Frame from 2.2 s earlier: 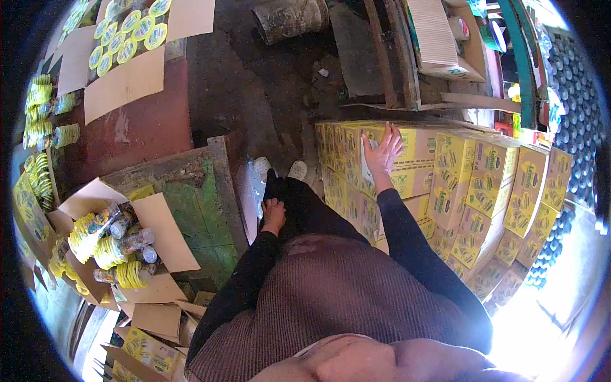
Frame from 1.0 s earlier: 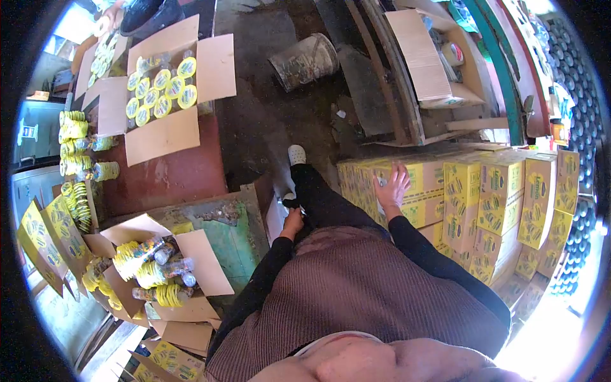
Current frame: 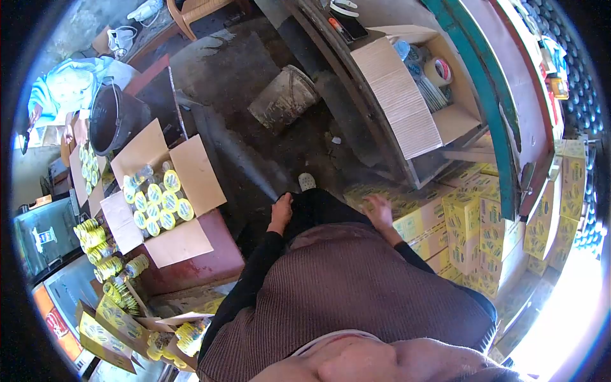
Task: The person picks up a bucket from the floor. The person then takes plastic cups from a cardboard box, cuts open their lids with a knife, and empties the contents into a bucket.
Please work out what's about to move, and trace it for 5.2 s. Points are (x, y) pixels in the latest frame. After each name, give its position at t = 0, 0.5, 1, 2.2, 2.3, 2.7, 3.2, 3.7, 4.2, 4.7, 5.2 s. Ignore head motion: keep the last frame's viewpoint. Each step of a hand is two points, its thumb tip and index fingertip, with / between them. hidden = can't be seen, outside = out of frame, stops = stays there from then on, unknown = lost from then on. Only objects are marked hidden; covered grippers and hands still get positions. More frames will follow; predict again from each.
dirty white bucket: (284, 98) (284, 98) (284, 98) (284, 98) (284, 98) (284, 98) (283, 100) (258, 96) (238, 82) (234, 87) (234, 87)
left hand: (291, 198)/(290, 196) (270, 197)/(268, 196) (264, 187)/(262, 186) (257, 190)/(259, 199) (259, 189)/(260, 198) (296, 177)/(296, 180) (291, 184)/(282, 182) (291, 182)/(281, 182) (287, 187)/(276, 186) (276, 175)/(265, 172) (185, 199)/(169, 205)
right hand: (362, 204)/(366, 195) (323, 184)/(324, 183) (303, 179)/(305, 179) (335, 140)/(338, 139) (335, 141)/(338, 140) (320, 160)/(322, 162) (299, 86)/(302, 75) (254, 90)/(258, 79) (244, 99)/(240, 97) (273, 118)/(269, 109) (191, 136)/(190, 127)

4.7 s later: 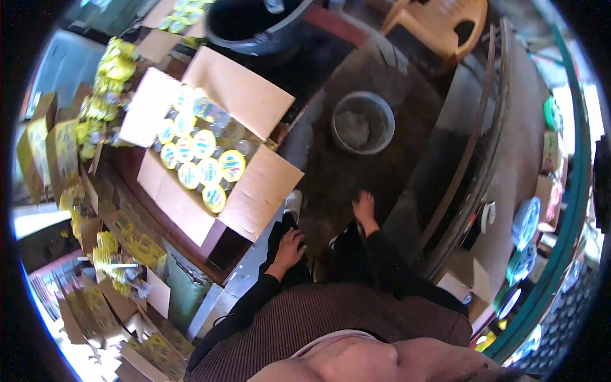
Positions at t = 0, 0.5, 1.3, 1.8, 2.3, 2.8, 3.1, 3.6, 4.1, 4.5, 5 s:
open cardboard box of cups: (205, 148) (205, 148) (191, 131) (190, 126) (190, 128) (195, 129) (195, 125) (192, 123) (192, 125) (196, 129) (193, 132)
left hand: (303, 243)/(300, 230) (229, 212)/(209, 199) (175, 170)/(164, 166) (174, 165)/(163, 160) (169, 166)/(160, 161) (173, 166)/(163, 163) (172, 170)/(161, 167) (166, 172)/(157, 173) (165, 174)/(155, 173) (170, 167)/(161, 166) (169, 136)/(153, 132)
right hand: (353, 198)/(360, 188) (297, 162)/(306, 147) (243, 127)/(252, 124) (241, 134)/(249, 126) (286, 159)/(289, 148) (332, 161)/(333, 154) (296, 109)/(295, 102) (287, 85)/(290, 77) (279, 92)/(284, 82) (280, 90)/(285, 84) (284, 91)/(289, 86)

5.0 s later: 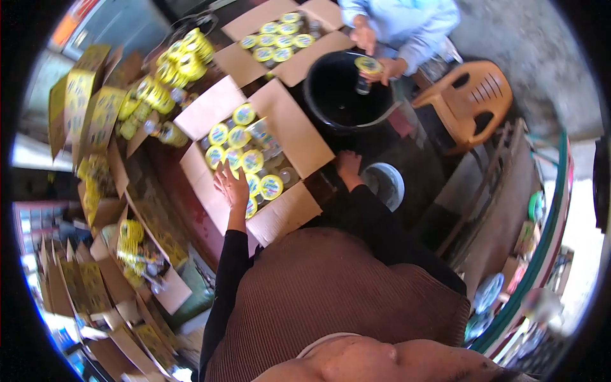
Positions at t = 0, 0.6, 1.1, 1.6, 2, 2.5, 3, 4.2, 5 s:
plastic cup with yellow lid: (264, 139) (254, 129) (278, 148) (286, 161) (279, 161) (282, 158) (290, 160) (318, 111) (333, 96)
small knife blade: hidden (350, 183) (351, 165) (295, 163) (286, 165) (283, 162) hidden (338, 160) (338, 160)
left hand: (241, 167)/(225, 156) (272, 128)/(241, 123) (291, 151)/(274, 139) (293, 165)/(278, 147) (288, 167)/(270, 148) (285, 167)/(268, 146) (292, 172)/(276, 148) (328, 113)/(316, 92) (341, 103)/(328, 85)
right hand: (337, 156)/(342, 153) (353, 183)/(355, 182) (359, 170)/(360, 169) (300, 166)/(293, 159) (297, 165)/(287, 160) (293, 159)/(288, 154) (294, 170)/(288, 165) (350, 147)/(350, 144) (341, 92)/(335, 91)

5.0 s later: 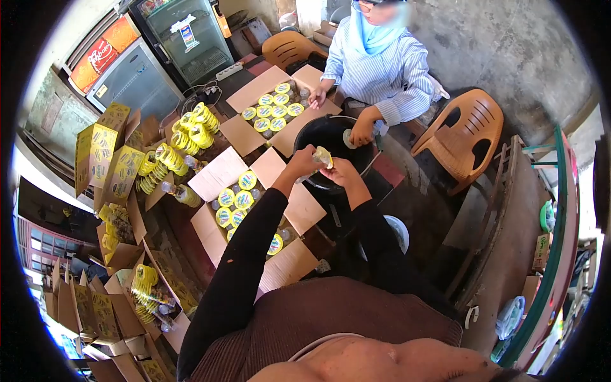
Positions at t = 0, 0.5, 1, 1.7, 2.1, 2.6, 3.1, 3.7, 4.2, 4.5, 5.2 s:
plastic cup with yellow lid: (320, 159) (324, 162) (330, 157) (317, 151) (332, 155) (342, 166) (349, 165) (343, 176) stops
left hand: (325, 165)/(314, 150) (319, 173)/(324, 155) (321, 161)/(320, 148) (318, 146)/(305, 145) (322, 149)/(328, 157) (326, 166)/(326, 160) (328, 171)/(331, 168) (330, 167)/(329, 165) (333, 162)/(328, 165) (334, 161)/(331, 171) (332, 176)/(335, 164)
right hand: (327, 154)/(322, 154) (329, 154)/(323, 154) (327, 152)/(325, 151) (329, 153)/(330, 152) (340, 168)/(342, 150) (350, 177)/(350, 162) (358, 180)/(357, 167) (350, 182)/(349, 167) (347, 187)/(353, 171) (350, 183)/(356, 171) (354, 188)/(353, 174)

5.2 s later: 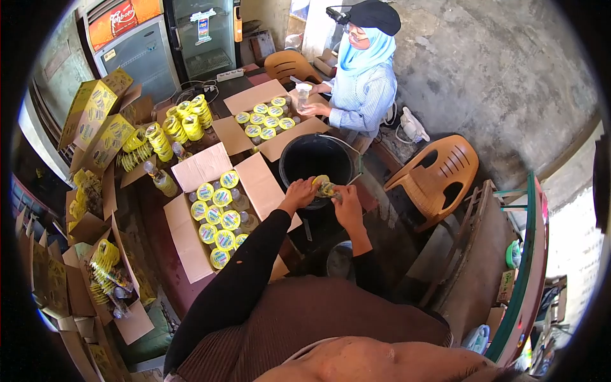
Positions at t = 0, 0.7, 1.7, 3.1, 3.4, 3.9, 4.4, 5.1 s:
plastic cup with yellow lid: (326, 187) (331, 185) (327, 189) (329, 185) (320, 187) (324, 184) (323, 181) (296, 168)
left hand: (314, 188)/(318, 177) (320, 190)/(314, 176) (316, 180)/(312, 182) (309, 179)/(306, 169) (271, 216)/(265, 203) (243, 245)/(228, 234) (243, 245)/(228, 234) (249, 258)/(226, 242)
right hand: (335, 200)/(335, 187) (334, 196)/(338, 184) (335, 193)/(343, 185) (332, 197)/(341, 188) (329, 195)/(337, 185) (329, 195)/(337, 186) (327, 193)/(336, 183) (302, 178)/(311, 166)

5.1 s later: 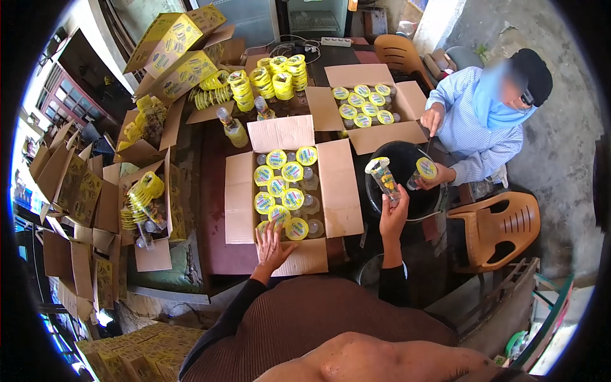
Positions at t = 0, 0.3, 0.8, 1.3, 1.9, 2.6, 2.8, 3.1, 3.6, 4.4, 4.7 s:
plastic cup with yellow lid: (384, 179) (365, 172) (340, 181) (345, 179) (298, 103) hidden hidden hidden hidden hidden hidden
left hand: (296, 244)/(279, 220) (288, 252)/(269, 230) (285, 246)/(281, 241) (280, 247)/(278, 245) (278, 249)/(277, 247) (282, 250)/(277, 247) (286, 249)/(280, 242) (300, 238)/(302, 222) (301, 244)/(306, 221) (312, 242)/(311, 224) (312, 240)/(315, 226)
right hand: (385, 192)/(399, 183) (368, 187)/(381, 176) (345, 197)/(358, 183) (350, 196)/(364, 183) (307, 115)/(315, 98) (308, 195)/(311, 186) (339, 232)/(343, 225) (375, 250)/(379, 247) (366, 241)/(372, 239) stops

